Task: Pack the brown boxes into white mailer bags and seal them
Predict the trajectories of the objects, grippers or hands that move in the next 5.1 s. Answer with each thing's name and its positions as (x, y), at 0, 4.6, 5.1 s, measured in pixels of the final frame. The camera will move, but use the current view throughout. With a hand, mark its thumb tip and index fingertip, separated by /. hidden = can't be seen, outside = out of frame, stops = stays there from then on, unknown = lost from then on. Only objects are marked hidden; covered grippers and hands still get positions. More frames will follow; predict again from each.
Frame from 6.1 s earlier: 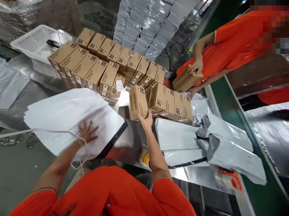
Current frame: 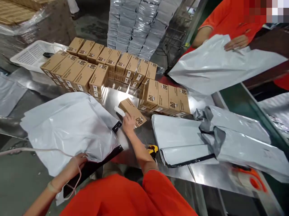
white mailer bag: (77, 132) (83, 139) (83, 138)
right hand: (124, 119)/(122, 119) (122, 133)/(126, 138) (120, 124)/(116, 121)

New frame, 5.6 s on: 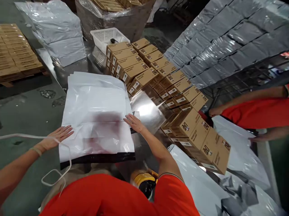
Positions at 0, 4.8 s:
white mailer bag: (97, 119) (105, 114)
right hand: (130, 122)/(123, 120) (115, 134)/(123, 127)

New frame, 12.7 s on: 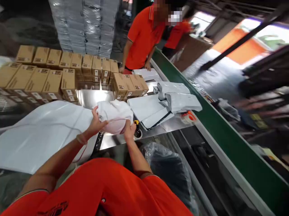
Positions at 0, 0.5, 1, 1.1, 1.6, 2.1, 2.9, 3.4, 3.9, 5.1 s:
white mailer bag: (115, 116) (117, 120) (112, 121) (115, 123) (118, 122) (116, 123) (119, 125) (119, 124) (116, 124) (116, 124)
yellow tape dispenser: (137, 130) (137, 130) (137, 130) (137, 130) (137, 130) (137, 130) (136, 129) (149, 119) (129, 118) (130, 119)
right hand: (126, 119)/(123, 123) (117, 122)/(125, 113) (115, 116)/(120, 124) (114, 117)/(119, 124) (114, 126)/(117, 120) (117, 122)/(118, 129) (133, 123)/(136, 124) (155, 124)/(151, 123) (139, 122)/(136, 123) (136, 120)/(136, 122)

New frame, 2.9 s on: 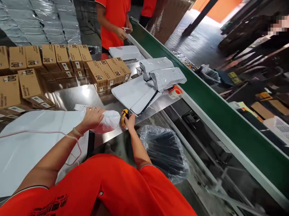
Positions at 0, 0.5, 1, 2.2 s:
yellow tape dispenser: (125, 118) (134, 107) (112, 111) (113, 113)
left hand: (102, 114)/(104, 111) (104, 112)/(104, 107) (97, 106)/(100, 103) (88, 114)/(83, 110)
right hand: (120, 114)/(123, 114) (138, 111)/(136, 111) (121, 115)/(120, 115) (117, 114)/(119, 115)

